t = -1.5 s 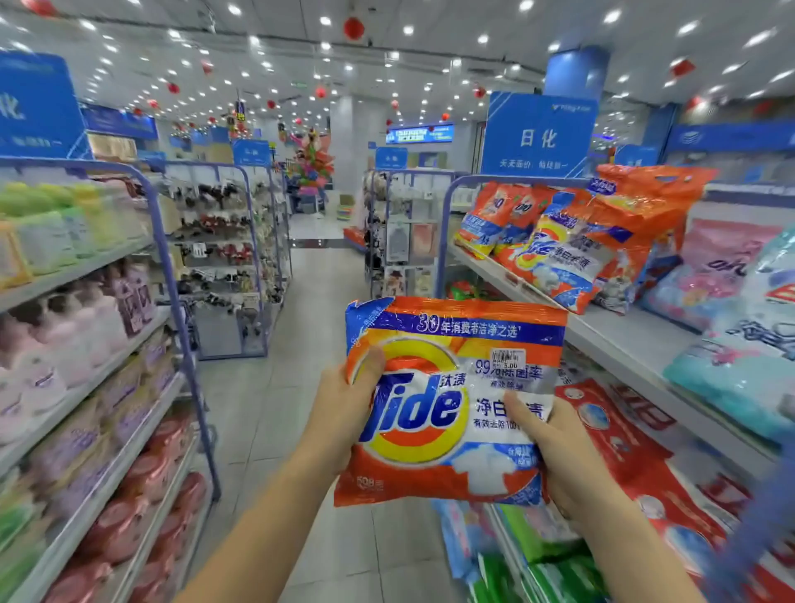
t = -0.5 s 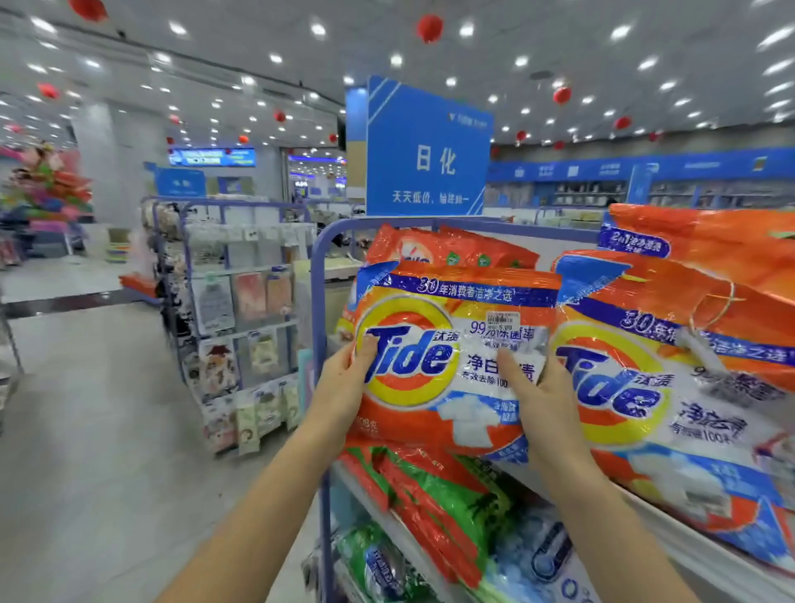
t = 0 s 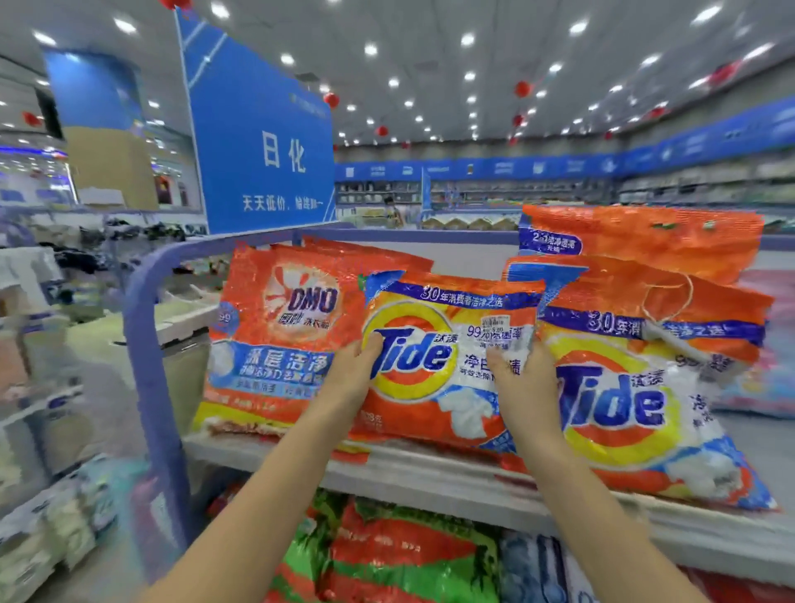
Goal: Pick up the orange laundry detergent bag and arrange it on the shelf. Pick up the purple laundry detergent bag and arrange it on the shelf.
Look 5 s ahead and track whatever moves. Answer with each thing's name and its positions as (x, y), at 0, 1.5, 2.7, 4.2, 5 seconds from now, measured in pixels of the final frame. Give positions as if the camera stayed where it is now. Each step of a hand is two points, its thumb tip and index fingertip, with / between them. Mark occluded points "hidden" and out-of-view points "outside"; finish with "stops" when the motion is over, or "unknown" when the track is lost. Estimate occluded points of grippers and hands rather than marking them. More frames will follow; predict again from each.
small orange Tide detergent bag: (445, 363) (436, 392) hidden hidden hidden
left hand: (376, 330)/(394, 350) (391, 462)/(375, 421) outside unknown
right hand: (490, 342)/(493, 330) (452, 442)/(505, 382) unknown

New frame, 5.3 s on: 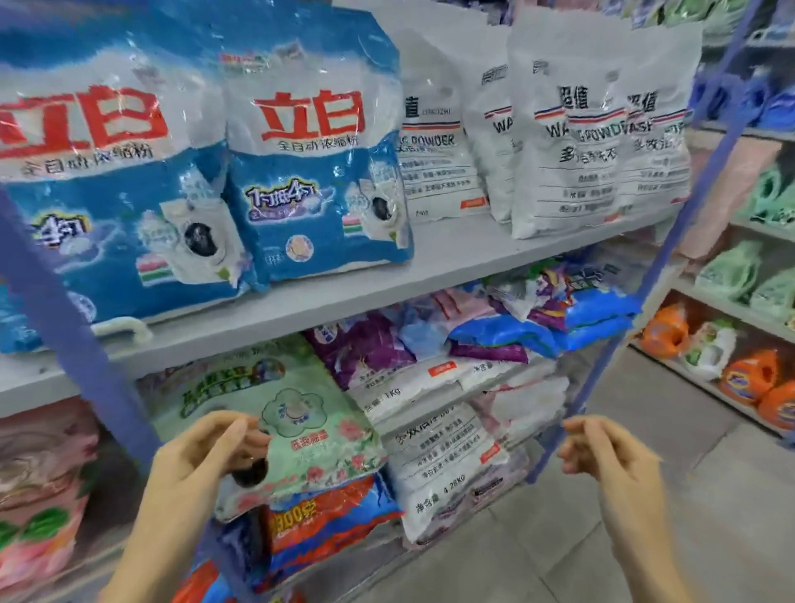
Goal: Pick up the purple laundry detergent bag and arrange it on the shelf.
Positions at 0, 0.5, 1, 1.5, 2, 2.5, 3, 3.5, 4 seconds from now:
purple lavender detergent bag: (363, 348) (363, 348) (372, 354) (350, 384) (357, 377) (296, 365) (223, 368) (133, 431) outside
left hand: (241, 421)/(259, 427) (243, 467)/(260, 460) (254, 468)/(276, 463) (314, 457)/(313, 457) (366, 413)/(338, 389) (242, 402)/(257, 377) (242, 547)/(196, 460) outside/(66, 516) outside
right hand: (586, 419)/(559, 429) (427, 341)/(425, 345) (360, 377)/(357, 369) (360, 337)/(360, 352) (404, 290)/(380, 310) (347, 266)/(336, 265) (254, 187)/(240, 208) (152, 169)/(106, 193) outside

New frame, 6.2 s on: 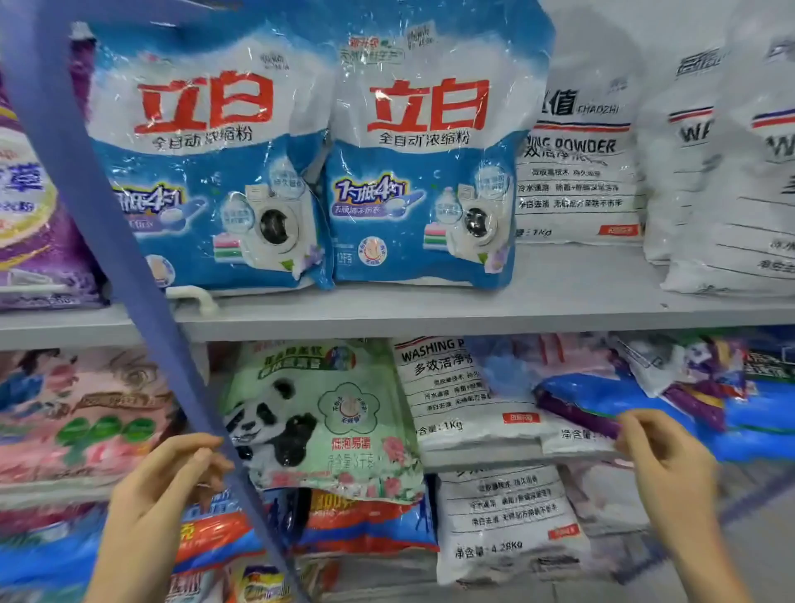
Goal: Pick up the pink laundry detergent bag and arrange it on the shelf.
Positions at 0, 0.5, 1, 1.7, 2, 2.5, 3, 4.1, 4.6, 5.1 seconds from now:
pink and blue OMO detergent bag: (547, 361) (547, 361) (557, 354) (524, 427) (548, 408) (584, 399) (599, 346) (578, 371) (593, 319) (587, 281)
right hand: (618, 419)/(611, 431) (473, 390)/(478, 357) (518, 351)/(516, 360) (560, 322)/(557, 336) (616, 284)/(627, 310) (549, 314)/(546, 273) (561, 236)/(633, 258) (634, 196)/(628, 248) (637, 95)/(630, 184) (746, 30)/(689, 112)

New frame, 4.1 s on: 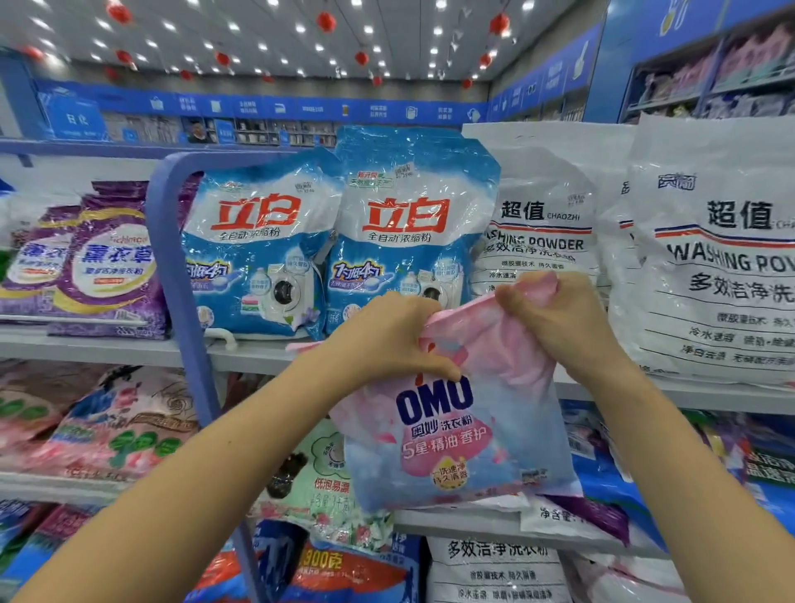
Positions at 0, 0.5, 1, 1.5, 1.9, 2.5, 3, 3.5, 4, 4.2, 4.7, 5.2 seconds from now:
pink and blue OMO detergent bag: (453, 404) (468, 365) (453, 336) (438, 301) (351, 314) outside outside outside outside outside outside outside
left hand: (462, 370)/(426, 342) (355, 364)/(346, 341) (326, 235)/(331, 239) (354, 357)/(373, 336) (237, 321)/(253, 299) outside unknown
right hand: (493, 282)/(505, 319) (486, 221)/(504, 274) (552, 186)/(537, 229) (472, 112)/(477, 166) (438, 165)/(426, 195) outside outside outside outside outside outside outside

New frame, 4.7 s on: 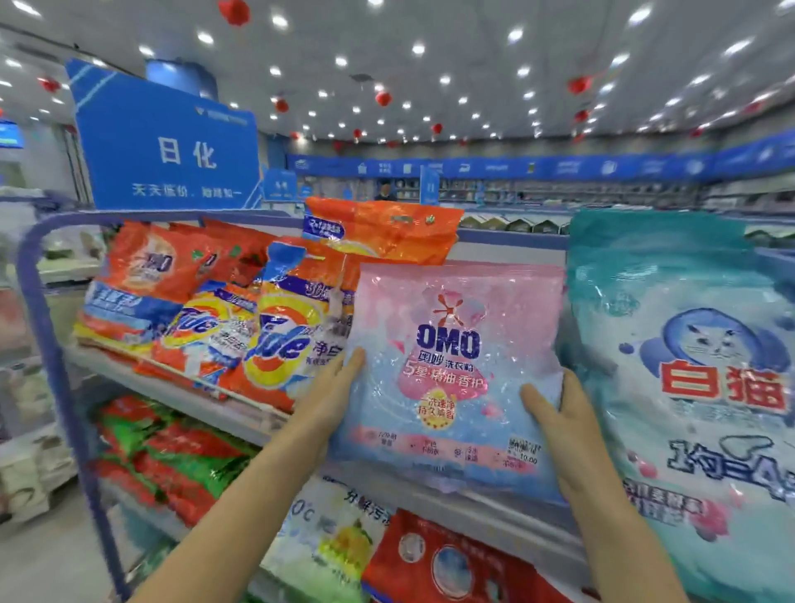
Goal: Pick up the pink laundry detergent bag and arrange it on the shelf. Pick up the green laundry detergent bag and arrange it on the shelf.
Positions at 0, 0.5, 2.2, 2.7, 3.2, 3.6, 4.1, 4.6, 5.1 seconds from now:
pink and blue OMO detergent bag: (453, 370) (493, 361) (449, 347) hidden hidden hidden hidden hidden hidden
left hand: (361, 348)/(365, 352) (438, 333)/(433, 304) (397, 389)/(410, 388) unknown
right hand: (521, 388)/(526, 364) (551, 382)/(554, 370) outside/(743, 587) unknown

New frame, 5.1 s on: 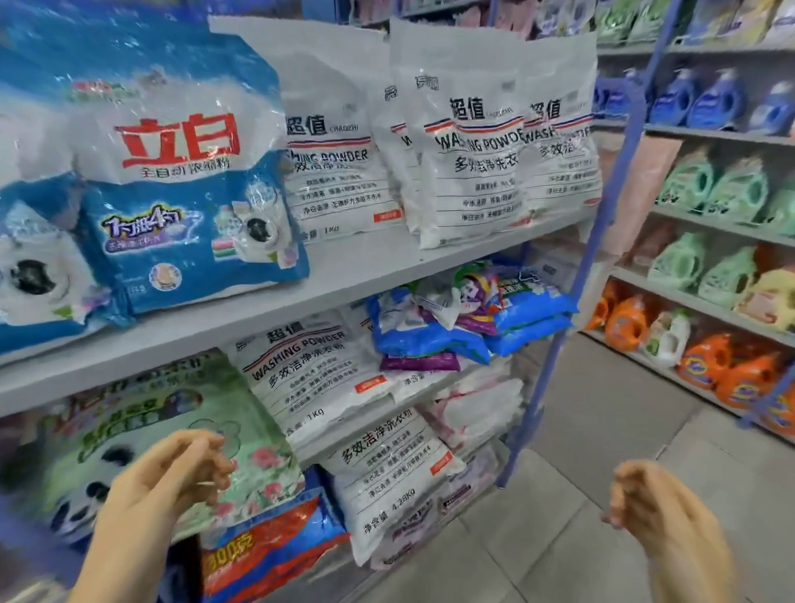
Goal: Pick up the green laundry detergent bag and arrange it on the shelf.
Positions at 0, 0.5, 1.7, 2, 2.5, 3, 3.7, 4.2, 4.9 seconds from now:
green and white Ariel detergent bag: (443, 298) (443, 298) (445, 308) (439, 322) (413, 286) (398, 250) (275, 329) hidden hidden
left hand: (202, 438)/(226, 446) (280, 406)/(300, 407) (387, 409)/(393, 409) (470, 394)/(415, 382) (405, 286)/(386, 306) (402, 246)/(376, 247) (182, 361)/(194, 363) unknown
right hand: (642, 462)/(611, 479) (570, 335)/(564, 341) (455, 291)/(443, 290) (447, 253)/(451, 271) (457, 232)/(445, 250) (456, 187)/(434, 203) (338, 191)/(325, 201) unknown

